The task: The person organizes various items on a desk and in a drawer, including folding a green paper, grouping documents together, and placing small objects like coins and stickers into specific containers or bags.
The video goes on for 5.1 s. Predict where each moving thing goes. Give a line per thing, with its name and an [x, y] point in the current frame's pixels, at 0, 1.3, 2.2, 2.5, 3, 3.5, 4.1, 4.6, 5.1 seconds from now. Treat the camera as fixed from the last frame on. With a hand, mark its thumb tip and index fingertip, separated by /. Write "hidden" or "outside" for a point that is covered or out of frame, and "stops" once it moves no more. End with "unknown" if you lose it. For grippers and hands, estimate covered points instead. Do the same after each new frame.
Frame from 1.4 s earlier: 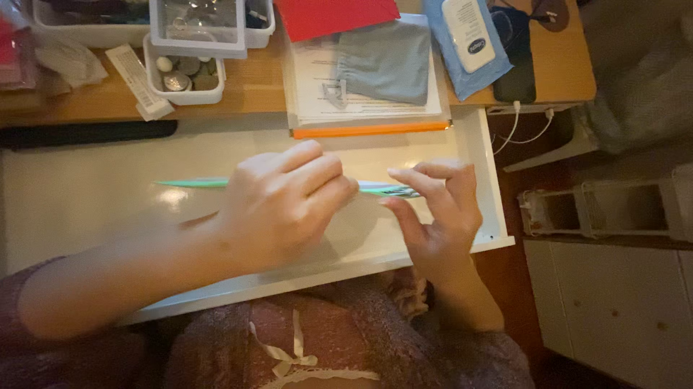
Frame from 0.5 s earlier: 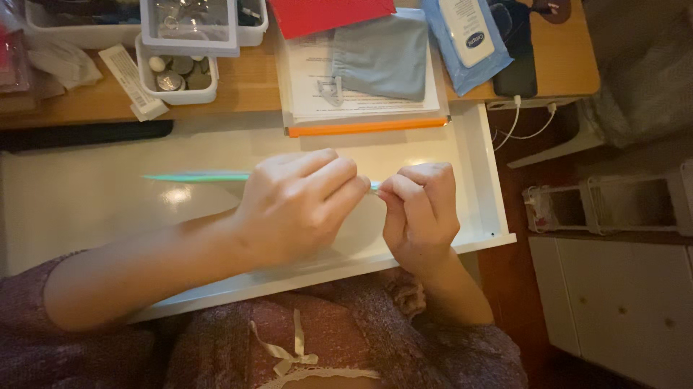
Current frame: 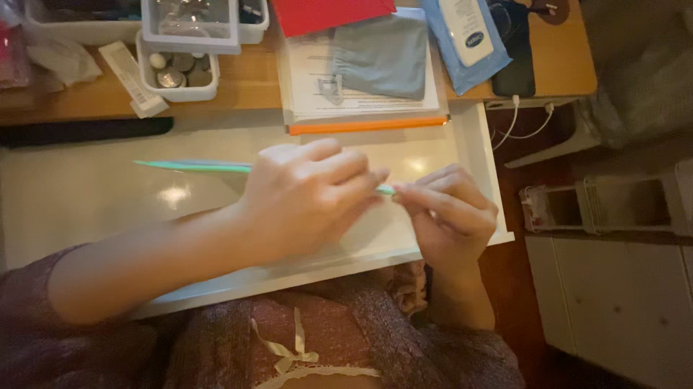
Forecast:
green-edged zip bag with leaf print: [271, 173] [297, 204] [289, 233] [308, 238] [299, 246] [286, 241] [364, 38] [338, 43] [339, 29]
left hand: [370, 205]/[372, 183] [241, 203]/[262, 184] [247, 190]/[258, 180] [251, 192]/[251, 186] [265, 203]/[265, 197] [266, 205]/[265, 188] outside outside outside
right hand: [392, 191]/[399, 184] [424, 183]/[422, 177] [356, 231]/[353, 186] [318, 204]/[317, 194] [310, 205]/[314, 198] [316, 210]/[314, 199] [451, 75]/[450, 45] [362, 120]/[339, 90] [330, 126]/[331, 63]

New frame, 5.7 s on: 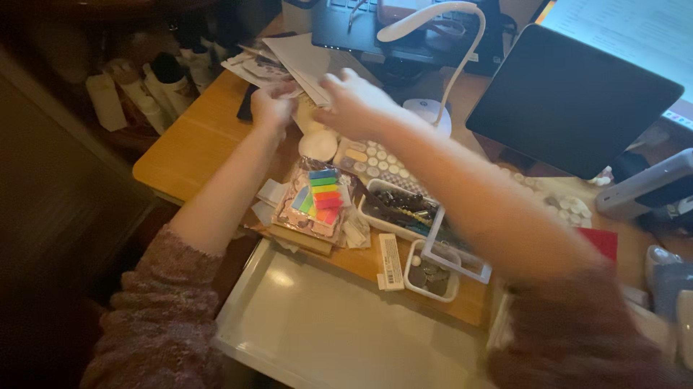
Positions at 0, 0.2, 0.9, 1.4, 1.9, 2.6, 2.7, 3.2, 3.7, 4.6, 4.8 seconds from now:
white printed paper sheets: [314, 63] [315, 61] [325, 65] [326, 72] [325, 74] [319, 62] [318, 60] [331, 73] [358, 86] [354, 75] [350, 76]
creased cream document: [369, 100] [369, 99] [367, 106] [369, 108] [362, 110] [377, 90] [378, 89] [311, 115] [330, 129] [319, 94] [320, 85]
left hand: [292, 102]/[291, 87] [289, 101]/[287, 84] [242, 56]/[212, 35] [260, 57]/[236, 60] [254, 71]/[244, 65] [288, 82]/[268, 50] [290, 91]/[274, 57] [299, 116]/[291, 67] [313, 132]/[312, 70] [312, 101]/[318, 88] [308, 94]/[309, 84]
right hand: [312, 116]/[320, 79] [302, 146]/[293, 73] [287, 144]/[301, 96] [294, 117]/[296, 88] [290, 114]/[295, 88] [326, 97]/[329, 94] [329, 91]/[328, 90] [354, 93]/[355, 94] [369, 121]/[369, 113] [372, 98]/[366, 85] [375, 105]/[370, 89]

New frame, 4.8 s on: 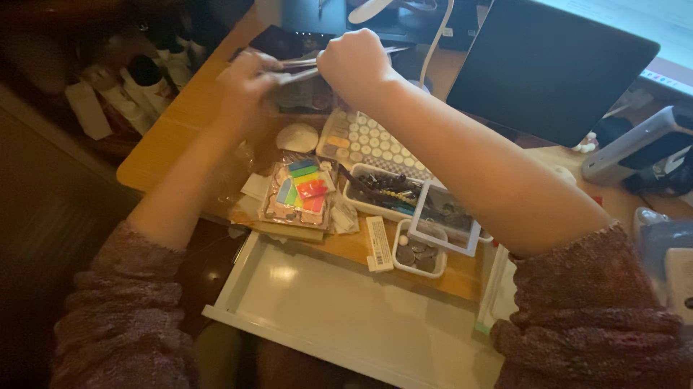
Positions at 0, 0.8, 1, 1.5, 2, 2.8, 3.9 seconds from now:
white printed paper sheets: [316, 65] [329, 77] [335, 70] [376, 108] [463, 201] [453, 367] [374, 310]
creased cream document: [298, 78] [315, 113] [314, 117] [353, 153] [457, 295] outside [475, 303]
left hand: [281, 87]/[281, 77] [283, 137]/[308, 116] [291, 147]/[291, 111] [286, 107]/[294, 120] [335, 203]/[355, 206] [390, 348]/[395, 330] outside/[466, 381]
right hand: [352, 95]/[346, 78] [356, 99]/[351, 87] [357, 106]/[352, 92] [410, 142]/[404, 123] [557, 294]/[555, 271] outside [578, 352]/[564, 327]

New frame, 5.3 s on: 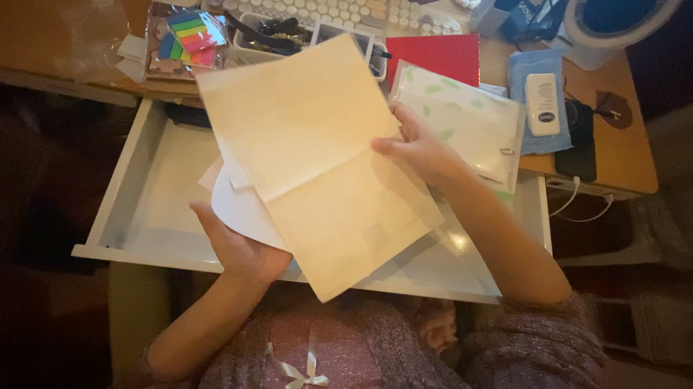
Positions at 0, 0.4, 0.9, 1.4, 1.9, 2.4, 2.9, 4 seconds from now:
white printed paper sheets: [240, 200] [217, 175] [257, 164] [289, 162] [322, 163] [406, 137] [472, 143] [493, 141]
creased cream document: [319, 168] [319, 168] [383, 147] [455, 156] [438, 154] [433, 230] [433, 230] [462, 233]
left hand: [192, 201]/[258, 155] [264, 178]/[279, 164] [254, 177]/[275, 162] [235, 167]/[255, 145] [268, 147]/[291, 133] [342, 156]/[352, 132] [384, 190]/[387, 170] [375, 244]/[385, 186]
right hand: [372, 142]/[368, 112] [387, 151]/[383, 152] [444, 134]/[438, 107] [504, 150]/[504, 138] [483, 147]/[518, 117] [431, 166]/[431, 150] [496, 159]/[513, 133] [511, 166]/[518, 132]

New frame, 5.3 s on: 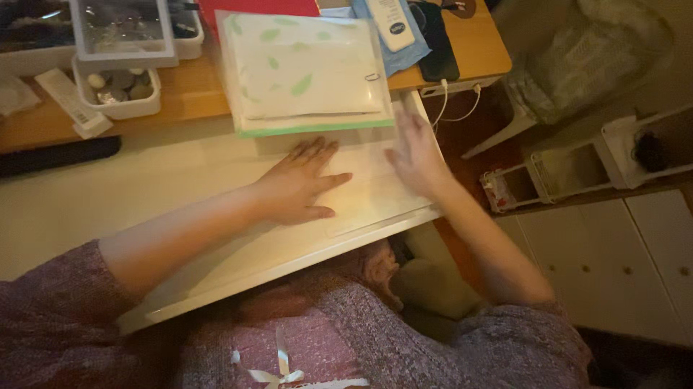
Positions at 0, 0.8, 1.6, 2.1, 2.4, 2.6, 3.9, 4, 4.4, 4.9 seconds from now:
green-edged zip bag with leaf print: [305, 73] [305, 73] [305, 73] [305, 73] [305, 73] [304, 68] [317, 79] [313, 81] [291, 106] [327, 206]
white printed paper sheets: [368, 162] [358, 156] [356, 142] stops
left hand: [331, 215]/[350, 174] [333, 202]/[330, 144] [330, 204]/[327, 150] [327, 207]/[322, 150] [287, 188]/[294, 159] [251, 150]/[256, 95] [210, 101]/[183, 32] [216, 103]/[174, 38] [228, 124]/[235, 116] [268, 163]/[273, 164]
right hand: [386, 150]/[402, 106] [367, 158]/[375, 113] [348, 152]/[356, 107] [353, 145]/[360, 101] [393, 120]/[383, 93] [392, 94]/[382, 85] [396, 95]/[392, 72] [392, 95]/[389, 71] [383, 127]/[377, 86] [396, 168]/[374, 168]

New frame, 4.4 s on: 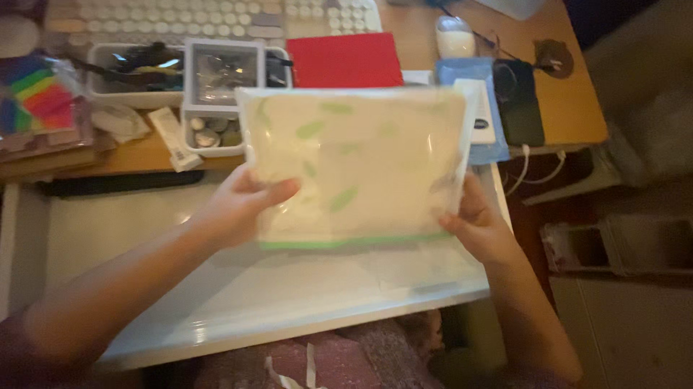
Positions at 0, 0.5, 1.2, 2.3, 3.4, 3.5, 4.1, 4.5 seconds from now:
green-edged zip bag with leaf print: [355, 168] [372, 269] [449, 229] [418, 246] [454, 236] stops
orange-zip document pouch: hidden [357, 141] [357, 141] [349, 172] [348, 239] [344, 233] [255, 257] [322, 239]
grey drawstring pouch: hidden [380, 110] [380, 110] [382, 159] [382, 117] [377, 112] hidden hidden
left hand: [293, 188]/[301, 175] [323, 220]/[327, 217] [328, 173]/[346, 176] [300, 181]/[318, 167] [270, 220]/[294, 212] [268, 213]/[293, 209] [188, 170]/[221, 174] [240, 192]/[265, 189]
right hand: [450, 213]/[450, 166] [455, 252]/[429, 241] [516, 241]/[497, 226] [443, 227]/[449, 185] [389, 157]/[389, 117] [388, 157]/[381, 122] [341, 247]/[332, 236] [428, 200]/[383, 203]

